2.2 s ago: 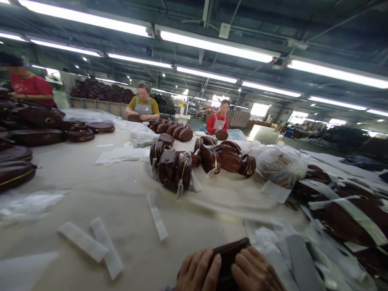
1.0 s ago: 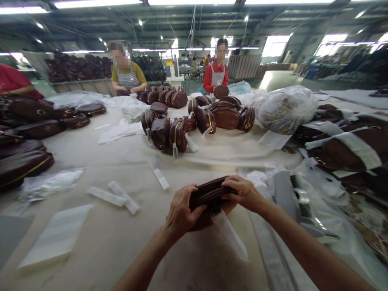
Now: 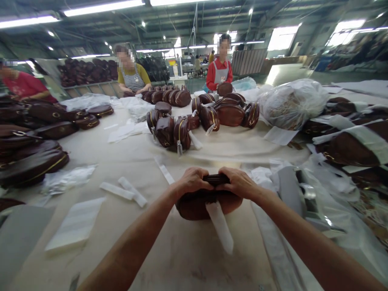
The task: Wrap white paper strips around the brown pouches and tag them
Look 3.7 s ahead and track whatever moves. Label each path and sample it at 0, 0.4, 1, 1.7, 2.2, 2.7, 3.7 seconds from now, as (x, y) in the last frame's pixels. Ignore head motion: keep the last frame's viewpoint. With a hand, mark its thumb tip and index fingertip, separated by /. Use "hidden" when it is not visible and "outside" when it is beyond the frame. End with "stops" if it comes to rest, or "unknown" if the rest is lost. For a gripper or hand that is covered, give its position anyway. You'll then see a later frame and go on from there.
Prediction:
brown oval pouch: (208, 199) (209, 202) (208, 202) (205, 203) (211, 213) (212, 214) (213, 216)
wide white paper band: (219, 226) (211, 230) (208, 240) (211, 229) hidden hidden (207, 245)
left hand: (213, 187)/(207, 184) (208, 188)/(207, 182) (223, 194)/(211, 183) (220, 189)/(208, 187) (220, 211)/(216, 198) unknown
right hand: (218, 185)/(218, 178) (214, 188)/(219, 185) (215, 195)/(220, 189) (210, 192)/(219, 186) (218, 215)/(225, 201) (344, 269)/(345, 261) (252, 203)/(250, 202)

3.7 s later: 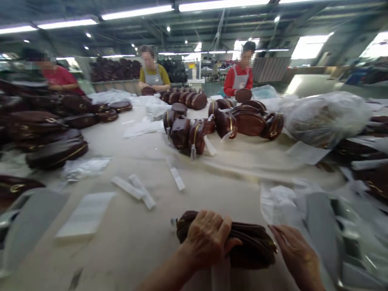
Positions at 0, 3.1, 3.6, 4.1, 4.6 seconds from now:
brown oval pouch: (229, 241) hidden hidden (230, 220) (230, 228)
wide white paper band: (221, 276) hidden hidden (229, 225) (228, 235)
narrow white paper strip: (176, 175) (184, 171) (201, 171) (223, 171) (211, 191)
right hand: (271, 229)/(268, 226) (193, 178)/(192, 175) unknown

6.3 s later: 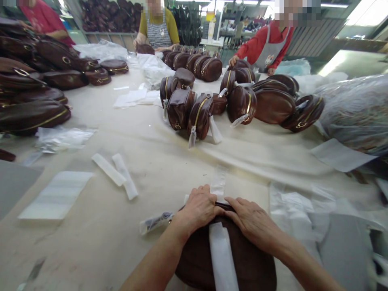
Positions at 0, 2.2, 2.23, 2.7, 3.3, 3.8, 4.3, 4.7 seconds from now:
brown oval pouch: (226, 249) (234, 224) (232, 225) (215, 255) (218, 242) (217, 237) (217, 238) (214, 239)
wide white paper band: (222, 255) hidden hidden (212, 267) (212, 257) (213, 249) (215, 248) (217, 249)
left hand: (226, 209)/(215, 208) (221, 206)/(215, 210) (221, 206)/(215, 210) (223, 216)/(214, 216) (229, 212)/(219, 208) (225, 209)/(223, 197) (224, 207)/(219, 202) (217, 205)/(221, 201)
right hand: (227, 211)/(225, 208) (225, 201)/(223, 195) (225, 201)/(223, 196) (226, 194)/(229, 196) (238, 198)/(241, 197) (230, 201)/(228, 193) (224, 208)/(223, 211) (224, 216)/(221, 222)

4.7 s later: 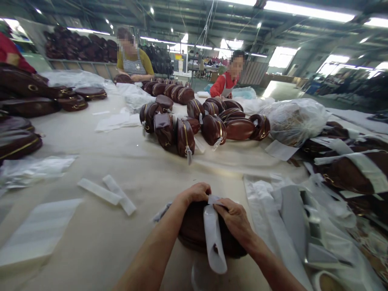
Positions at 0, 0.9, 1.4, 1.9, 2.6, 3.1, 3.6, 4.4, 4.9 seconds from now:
left hand: (209, 201)/(211, 198) (203, 205)/(212, 199) (209, 214)/(213, 214) (209, 214)/(211, 221) (211, 223)/(208, 229) (210, 228)/(207, 233) (211, 230)/(211, 237) (209, 242)/(212, 248) (207, 270)/(212, 260)
right hand: (215, 204)/(214, 211) (213, 211)/(209, 214) (216, 212)/(209, 212) (221, 214)/(215, 200) (228, 249)/(223, 239) (218, 253)/(204, 244) (218, 258)/(206, 252) (221, 257)/(209, 251) (217, 266)/(206, 258)

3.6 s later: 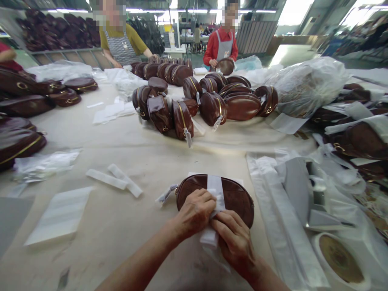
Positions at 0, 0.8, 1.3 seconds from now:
left hand: (213, 204)/(214, 210) (211, 214)/(214, 219) (209, 237)/(214, 228)

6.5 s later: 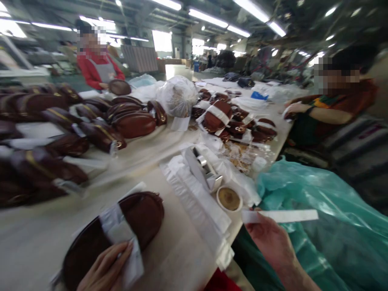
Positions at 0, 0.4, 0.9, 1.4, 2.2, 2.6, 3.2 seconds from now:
brown oval pouch: (114, 238) (119, 236) (119, 232) (119, 230) (117, 229) (119, 228) (119, 226)
narrow white paper strip: (280, 216) (165, 246) (146, 264) (154, 233) (154, 223) (155, 222) (157, 221)
left hand: (118, 269)/(134, 247) (117, 268)/(133, 245) (118, 261)/(130, 241) (120, 258)/(129, 238) (112, 257)/(130, 233) stops
right hand: (257, 212)/(255, 212) (158, 256)/(159, 259) (152, 249)/(156, 247) (139, 247)/(138, 245) (168, 213)/(159, 202) (159, 210)/(148, 189) (158, 206)/(152, 193)

